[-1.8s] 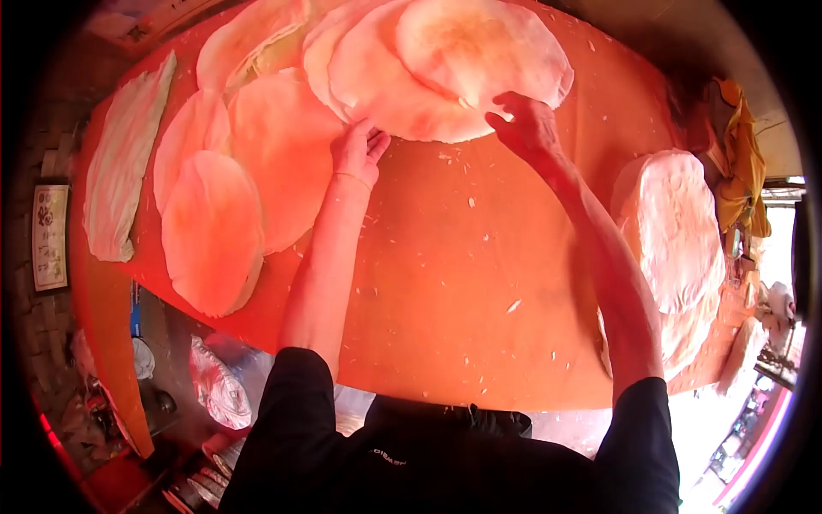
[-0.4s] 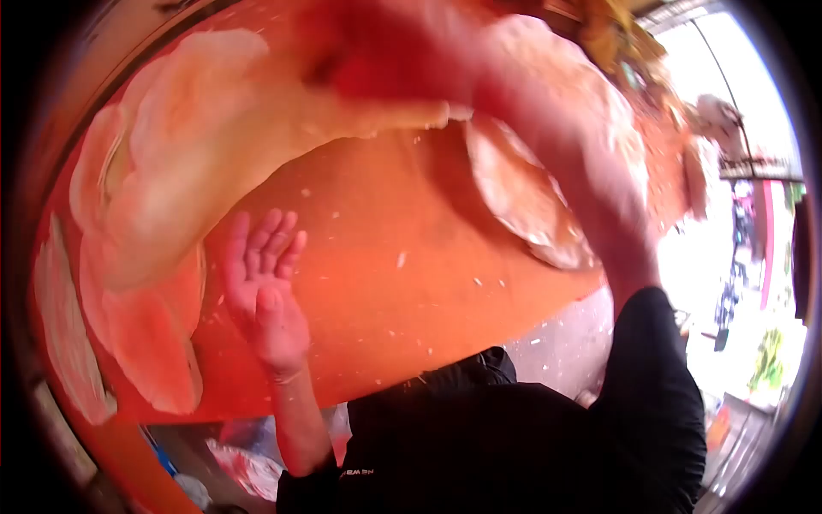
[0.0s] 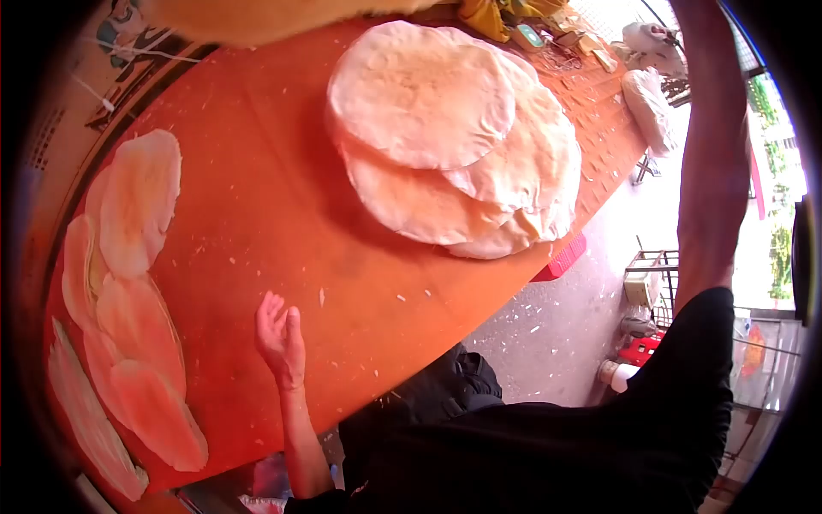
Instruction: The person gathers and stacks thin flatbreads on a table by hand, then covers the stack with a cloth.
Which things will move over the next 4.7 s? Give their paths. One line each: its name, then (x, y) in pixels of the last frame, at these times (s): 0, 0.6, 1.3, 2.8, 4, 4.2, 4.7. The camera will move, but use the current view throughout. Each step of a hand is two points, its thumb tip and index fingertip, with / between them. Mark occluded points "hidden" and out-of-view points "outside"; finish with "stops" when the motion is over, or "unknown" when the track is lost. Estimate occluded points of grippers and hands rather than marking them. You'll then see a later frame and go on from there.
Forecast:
bunch of thin flatbreads: (335, 145) (483, 103) (483, 103) hidden hidden hidden hidden
thin round flatbread: (141, 332) (141, 332) (146, 333) (461, 146) hidden hidden hidden
thin round flatbread: (157, 414) (157, 414) (153, 422) (179, 312) (450, 115) stops
thin round flatbread: (103, 366) (103, 366) (103, 366) (103, 366) (103, 366) (103, 366) (116, 381)

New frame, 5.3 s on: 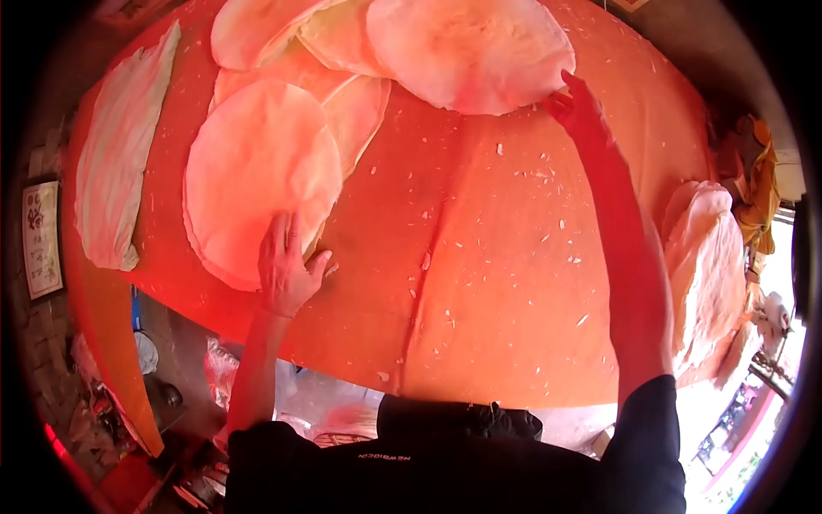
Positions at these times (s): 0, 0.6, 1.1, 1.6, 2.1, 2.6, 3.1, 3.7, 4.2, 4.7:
thin round flatbread: (263, 180) (288, 191) (448, 285) (487, 302) (550, 331) (724, 337) (717, 383) hidden hidden hidden
thin round flatbread: hidden hidden hidden hidden (369, 338) (369, 338) (535, 280) (714, 338) (698, 281) (698, 281)
thin round flatbread: (469, 51) (554, 130) (650, 244) (696, 289) (696, 289) hidden hidden hidden hidden hidden
left hand: (316, 250)/(295, 210) (307, 276)/(309, 249) (479, 357)/(497, 339) (504, 385)/(501, 353) (347, 291)/(324, 271) (438, 350)/(431, 307) (638, 356)/(639, 330) (701, 370)/(702, 357) (583, 294)/(581, 270) (335, 120)/(314, 90)
right hand: (563, 77)/(557, 80) (629, 190)/(628, 188) (720, 292)/(718, 282) (583, 317)/(585, 301) (616, 321)/(615, 318) (757, 371)/(763, 367) (634, 415)/(638, 382) (728, 386)/(735, 375) (683, 301)/(701, 297) (628, 221)/(630, 208)

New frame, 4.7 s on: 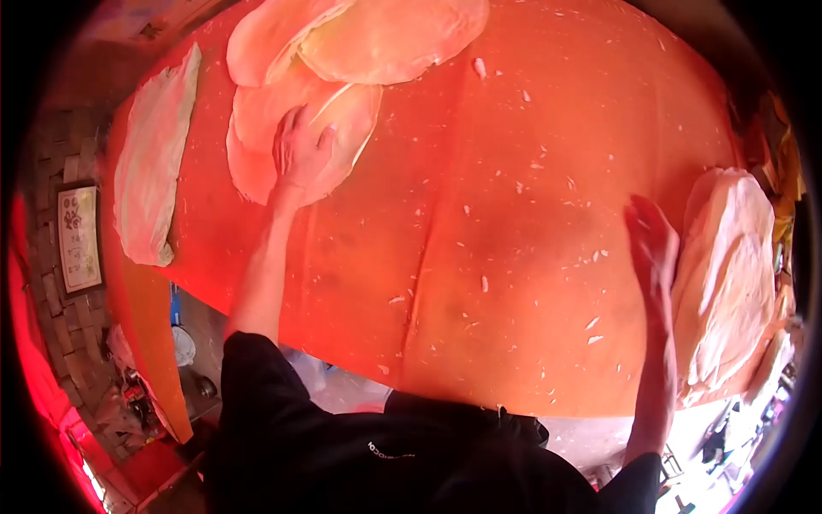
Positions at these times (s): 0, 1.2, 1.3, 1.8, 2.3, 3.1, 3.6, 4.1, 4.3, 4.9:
thin round flatbread: (392, 36) (455, 66) (465, 72) (718, 186) (700, 276) (700, 276) (700, 276) (700, 276) (700, 276) hidden
thin round flatbread: (306, 135) (320, 154) (322, 153) (328, 121) (511, 242) (574, 335) hidden (732, 366) (732, 366) hidden
thin round flatbread: (276, 39) (276, 39) (276, 39) (276, 39) (276, 39) (276, 39) (384, 140) (441, 204) (474, 263) (738, 361)
thin round flatbread: hidden hidden hidden hidden hidden (538, 358) (538, 358) (538, 358) (538, 358) (487, 291)
left hand: (330, 128)/(309, 103) (355, 189)/(353, 178) (356, 188)/(355, 155) (320, 173)/(329, 152) (477, 337)/(489, 327) (464, 287)/(462, 252) (442, 276)/(450, 248) (491, 349)/(524, 338) (496, 398)/(512, 379) (379, 311)/(372, 287)
right hand: (629, 209)/(633, 195) (513, 56)/(521, 52) (528, 66)/(541, 59) unknown

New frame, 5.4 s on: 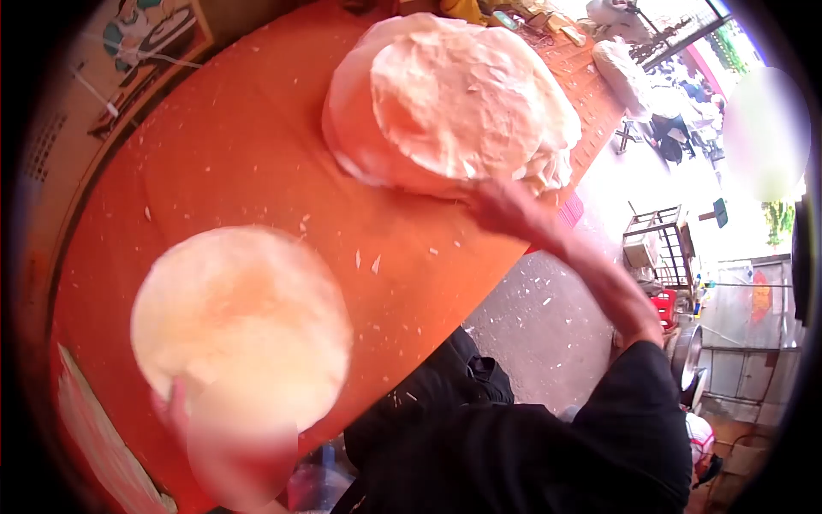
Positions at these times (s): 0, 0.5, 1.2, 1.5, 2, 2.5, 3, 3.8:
yellow patterned cloth: (460, 8) (460, 8) (460, 8) (460, 8) (460, 8) (460, 8) (460, 8) outside
thin round flatbread: (456, 103) (456, 103) (456, 103) (430, 118) (644, 131) (542, 51) (463, 107) (463, 107)
thin round flatbread: (242, 328) outside (488, 39) (481, 15) (515, 12) (477, 97) hidden hidden
left hand: (175, 379)/(164, 360) (484, 22)/(497, 13) (475, 34)/(469, 28) outside (505, 8)/(511, 4) (478, 144)/(478, 130) (510, 77)/(496, 48) unknown
right hand: (469, 210)/(463, 200) (521, 268)/(509, 257) (552, 103)/(542, 114) (519, 94)/(515, 102) (679, 86)/(675, 69) (575, 97)/(564, 65) (514, 116)/(512, 80) outside

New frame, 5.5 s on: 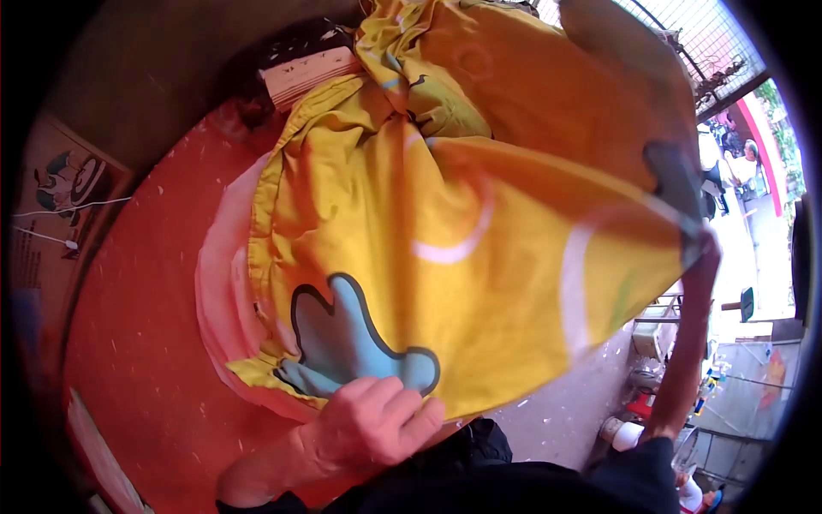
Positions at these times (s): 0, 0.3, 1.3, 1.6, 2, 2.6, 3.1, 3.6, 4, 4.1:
yellow patterned cloth: (450, 231) (439, 189) (368, 332) (360, 339) (366, 287) (380, 275) (360, 289) (363, 339) (354, 339) (356, 308)
left hand: (417, 407)/(427, 400) (360, 300)/(364, 290) (233, 444)/(232, 434) (183, 311)/(178, 298) (239, 170)/(226, 165) (243, 158)/(238, 169) (88, 172)/(89, 171) (168, 332)/(159, 326) (156, 368)/(153, 362) (170, 370)/(164, 365)
right hand: (692, 227)/(691, 217) (633, 210)/(619, 202) (482, 464)/(487, 463) (503, 296)/(527, 267) (565, 166)/(558, 164) (581, 240)/(577, 248) (609, 241)/(606, 242) (550, 341)/(567, 310) (484, 408)/(513, 360) (473, 419)/(498, 372)

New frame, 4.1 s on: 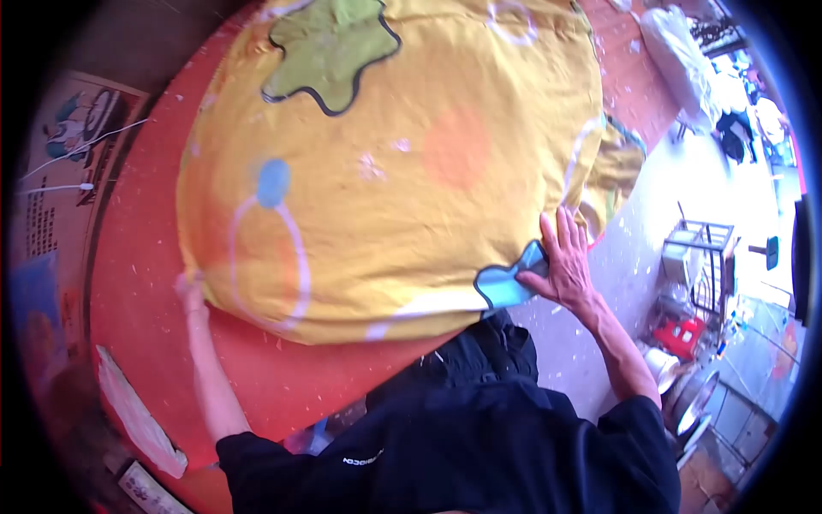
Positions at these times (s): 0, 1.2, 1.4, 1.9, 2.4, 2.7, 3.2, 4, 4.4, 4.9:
yellow patterned cloth: (392, 167) (404, 143) (409, 152) (443, 115) (417, 107) stops
left hand: (192, 272)/(186, 270) (244, 280)/(227, 271) (244, 278)/(227, 269) (248, 271)/(226, 261) (242, 273)/(225, 264) (240, 266)/(224, 258) (254, 289)/(240, 278) (540, 397)/(544, 381) (590, 334)/(594, 322) (636, 294)/(637, 284)
right hand: (524, 275)/(548, 216) (294, 16)/(322, 15) (278, 42)/(301, 35) (345, 172)/(339, 112) (396, 346)/(388, 321) (412, 372)/(407, 350) (528, 402)/(531, 402) (587, 393)/(584, 391) (563, 407)/(558, 409) (617, 364)/(612, 365)

